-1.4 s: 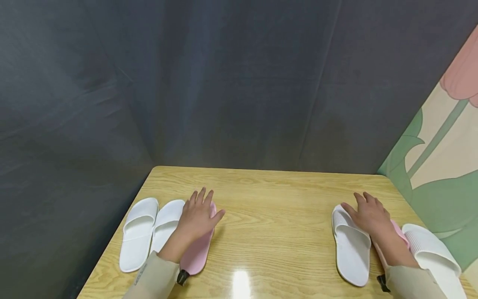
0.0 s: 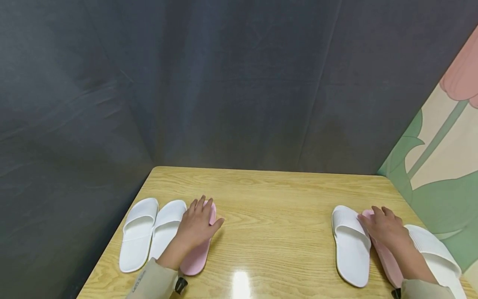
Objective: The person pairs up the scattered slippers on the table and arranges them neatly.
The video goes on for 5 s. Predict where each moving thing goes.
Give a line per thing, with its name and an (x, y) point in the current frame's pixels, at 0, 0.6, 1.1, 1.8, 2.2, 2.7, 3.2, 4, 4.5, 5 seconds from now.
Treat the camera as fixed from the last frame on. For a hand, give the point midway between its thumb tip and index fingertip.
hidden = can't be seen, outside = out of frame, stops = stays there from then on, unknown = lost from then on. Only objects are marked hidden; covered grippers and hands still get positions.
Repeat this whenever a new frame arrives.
pink slipper: (201, 241) (201, 241) (201, 241) (201, 241) (201, 240) (203, 240) (203, 239) (206, 234) (208, 229) (212, 223)
pink slipper: (388, 249) (388, 249) (388, 249) (388, 249) (388, 248) (388, 249) (387, 247) (382, 239) (375, 232) (365, 228)
left hand: (222, 208) (222, 211) (221, 213) (220, 215) (219, 214) (222, 214) (221, 214) (222, 210) (224, 204) (228, 198)
right hand: (373, 211) (374, 213) (378, 215) (380, 216) (380, 216) (380, 217) (379, 216) (374, 207) (367, 200) (357, 195)

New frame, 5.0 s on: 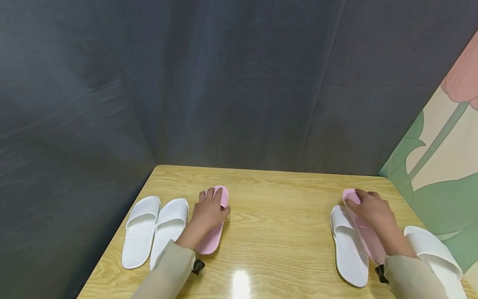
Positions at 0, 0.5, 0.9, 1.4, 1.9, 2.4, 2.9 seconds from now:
pink slipper: (214, 221) (217, 216) (220, 213) (223, 209) (226, 206) (229, 203) (234, 200)
pink slipper: (366, 227) (357, 221) (347, 217) (338, 213) (331, 210) (324, 207) (317, 204)
left hand: (230, 197) (233, 192) (237, 190) (239, 186) (242, 184) (245, 182) (249, 180)
right hand: (358, 195) (348, 190) (340, 187) (332, 185) (324, 182) (318, 179) (312, 176)

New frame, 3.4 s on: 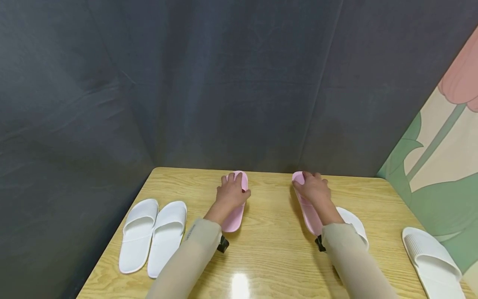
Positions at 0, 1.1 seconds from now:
pink slipper: (309, 204) (296, 202)
right hand: (305, 176) (293, 176)

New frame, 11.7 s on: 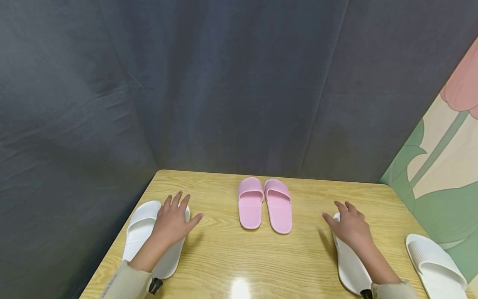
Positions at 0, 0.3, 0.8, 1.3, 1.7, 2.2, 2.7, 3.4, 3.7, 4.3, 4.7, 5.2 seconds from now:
white slipper: (353, 253) (353, 253) (353, 253) (353, 253) (353, 253) (353, 253) (353, 253) (352, 253) (353, 253) (351, 252) (346, 248) (343, 245)
left hand: (200, 205) (195, 207) (192, 210) (190, 211) (191, 213) (192, 214) (191, 215) (192, 217) (193, 216) (192, 217) (192, 216) (193, 213)
right hand: (335, 209) (341, 211) (345, 217) (346, 219) (346, 221) (344, 222) (344, 222) (343, 223) (344, 223) (344, 220) (339, 217) (337, 213)

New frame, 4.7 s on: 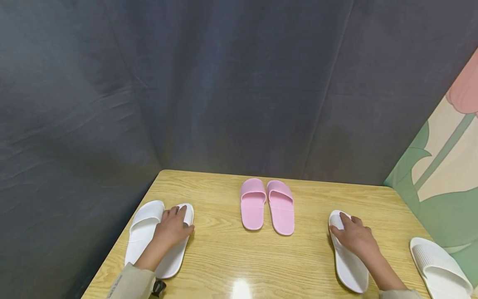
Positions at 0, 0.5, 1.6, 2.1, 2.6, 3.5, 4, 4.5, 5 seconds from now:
white slipper: (175, 240) (176, 238) (178, 232) (179, 230) (180, 228) (183, 221) (185, 218) stops
white slipper: (350, 251) (346, 247) (333, 236) (326, 231) (321, 228) (311, 222) (305, 219) (299, 215) (294, 213)
left hand: (194, 216) (195, 214) (197, 208) (196, 206) (197, 203) (200, 198) (201, 193) stops
right hand: (342, 219) (340, 215) (326, 206) (320, 202) (315, 199) (305, 195) (299, 192) (294, 189) (287, 186)

